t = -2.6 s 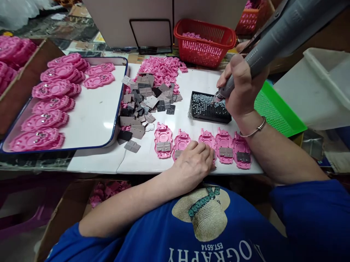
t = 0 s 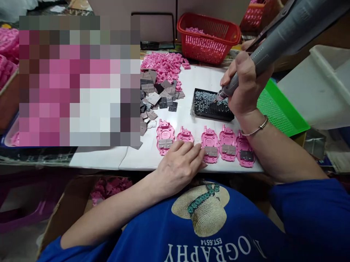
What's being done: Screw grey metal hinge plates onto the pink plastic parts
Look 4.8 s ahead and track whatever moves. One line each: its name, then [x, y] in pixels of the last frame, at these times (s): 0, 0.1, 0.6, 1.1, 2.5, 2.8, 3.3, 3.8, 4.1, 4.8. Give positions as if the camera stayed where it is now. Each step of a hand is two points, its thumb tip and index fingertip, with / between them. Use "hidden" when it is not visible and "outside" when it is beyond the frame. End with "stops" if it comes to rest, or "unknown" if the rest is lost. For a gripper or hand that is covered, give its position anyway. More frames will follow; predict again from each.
grey electric screwdriver: [273, 47] [271, 48] [268, 48] [264, 86] [285, 36] [272, 40] [266, 41] [264, 76] [252, 87] [285, 79]
pink plastic shell with grey plate: [185, 139] [185, 139] [185, 141] [196, 141] stops
left hand: [206, 162]/[206, 151] [200, 162]/[201, 151] [193, 161]/[192, 150] [208, 162]/[205, 148] [211, 162]/[207, 149] stops
right hand: [238, 53]/[241, 51] [239, 53]/[240, 53] [237, 53]/[243, 50] [231, 87]/[237, 73] [249, 42]/[254, 41] [238, 47]/[242, 44] [234, 53]/[239, 48] [234, 74]/[238, 70] [216, 99]/[222, 85] [249, 81]/[248, 63]

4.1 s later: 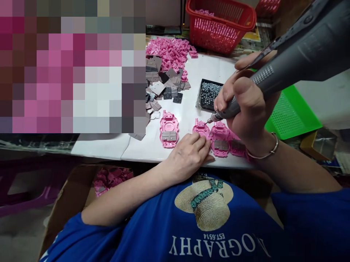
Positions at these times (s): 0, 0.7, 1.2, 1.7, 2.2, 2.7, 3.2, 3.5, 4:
grey electric screwdriver: [279, 71] [327, 58] [336, 59] [320, 15] [293, 25] [293, 26] [300, 21] [282, 49] [263, 63]
pink plastic shell with grey plate: [169, 130] [169, 130] [169, 124] [194, 131] [201, 131] stops
pink plastic shell with grey plate: [201, 133] [201, 134] [222, 141] stops
left hand: [215, 157]/[210, 143] [216, 157]/[211, 142] [194, 151]/[191, 136] [200, 149]/[201, 137] [208, 152]/[208, 139] stops
right hand: [232, 84]/[240, 69] [282, 58]/[277, 40] [328, 37]/[348, 7] [275, 24]/[275, 22] [252, 34]/[255, 30] [252, 35]/[253, 35] [266, 18]/[270, 19] [240, 49]/[248, 52] [223, 73]/[234, 61]

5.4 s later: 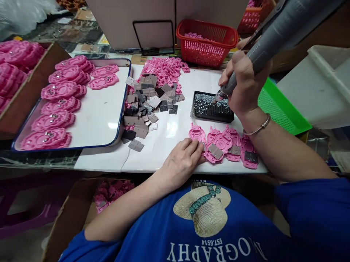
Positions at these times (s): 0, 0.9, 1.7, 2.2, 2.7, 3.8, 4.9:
grey electric screwdriver: [271, 44] [271, 45] [241, 88] [278, 67] outside stops
pink plastic shell with grey plate: [197, 138] [197, 138] [197, 139] [197, 139] [203, 143] [193, 151] [210, 146]
pink plastic shell with grey plate: [234, 146] [234, 146] [234, 146] [234, 146] [234, 146] [234, 146] [255, 136]
pink plastic shell with dark plate: [250, 152] [250, 152] [250, 152] [250, 152] [250, 152] [259, 157] [266, 146]
left hand: [206, 158]/[205, 147] [206, 158]/[204, 147] [203, 157]/[204, 145] [206, 158]/[204, 147] [199, 170]/[207, 164] [197, 133]/[196, 135] [220, 141]/[207, 111]
right hand: [236, 50]/[239, 50] [235, 48]/[238, 47] [204, 99]/[213, 96] [234, 74]/[238, 68] [228, 158]/[227, 139] [240, 159]/[249, 143] [255, 149]/[254, 139]

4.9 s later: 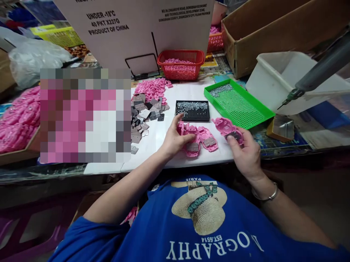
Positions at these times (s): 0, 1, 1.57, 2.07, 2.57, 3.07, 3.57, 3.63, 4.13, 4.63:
pink plastic shell with grey plate: [190, 141] [161, 158] [148, 177] [102, 217] hidden hidden hidden hidden hidden hidden
pink plastic shell with grey plate: [207, 139] [172, 160] [162, 174] [107, 215] hidden hidden hidden hidden hidden hidden
pink plastic shell with grey plate: [198, 134] [167, 153] [161, 168] [108, 213] hidden hidden hidden hidden hidden hidden
pink plastic shell with grey plate: [224, 127] [188, 129] [152, 167] [104, 213] hidden hidden hidden hidden hidden hidden
pink plastic shell with dark plate: [231, 133] [183, 135] [142, 168] [97, 216] hidden hidden hidden hidden hidden hidden
left hand: [196, 136]/[185, 114] [165, 159]/[153, 129] [149, 178]/[149, 150] [104, 208]/[106, 203] unknown
right hand: [225, 137]/[225, 130] [185, 143]/[194, 124] [155, 173]/[145, 150] [162, 166]/[150, 158] [161, 165]/[157, 160] [155, 159]/[151, 160] [113, 105]/[113, 105] [111, 102]/[110, 100] [111, 112]/[106, 101] [103, 109]/[106, 100]

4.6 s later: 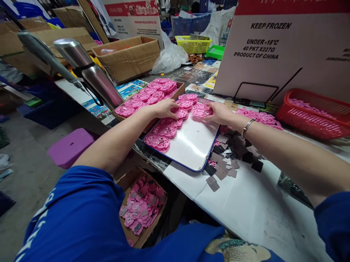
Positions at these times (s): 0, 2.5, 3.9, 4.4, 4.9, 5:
pink plastic shell without plate: [202, 111] [276, 226] [276, 226] [276, 226] [289, 228] [286, 225]
small stack of pink plastic shells: [157, 142] [157, 142] hidden [240, 176] [336, 254] outside
left hand: [178, 119]/[179, 112] [161, 134]/[163, 129] [138, 140]/[139, 134] [195, 177]/[194, 161] [269, 224]/[280, 207] [271, 225]/[286, 210]

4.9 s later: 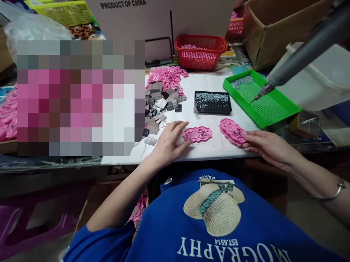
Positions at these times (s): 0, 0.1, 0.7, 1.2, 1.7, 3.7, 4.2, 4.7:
pink plastic shell without plate: [197, 134] [199, 134] [194, 132] [194, 133] [196, 134] [207, 137] [207, 137] hidden
small stack of pink plastic shells: [222, 130] [232, 132] [235, 135] [235, 135] [241, 132] hidden [210, 145] hidden
left hand: [189, 140]/[190, 125] [193, 140]/[196, 125] [181, 131]/[199, 125] [182, 131]/[198, 121] [203, 142]/[200, 117] [169, 124]/[162, 103] [69, 140]/[62, 113] [73, 141]/[71, 114]

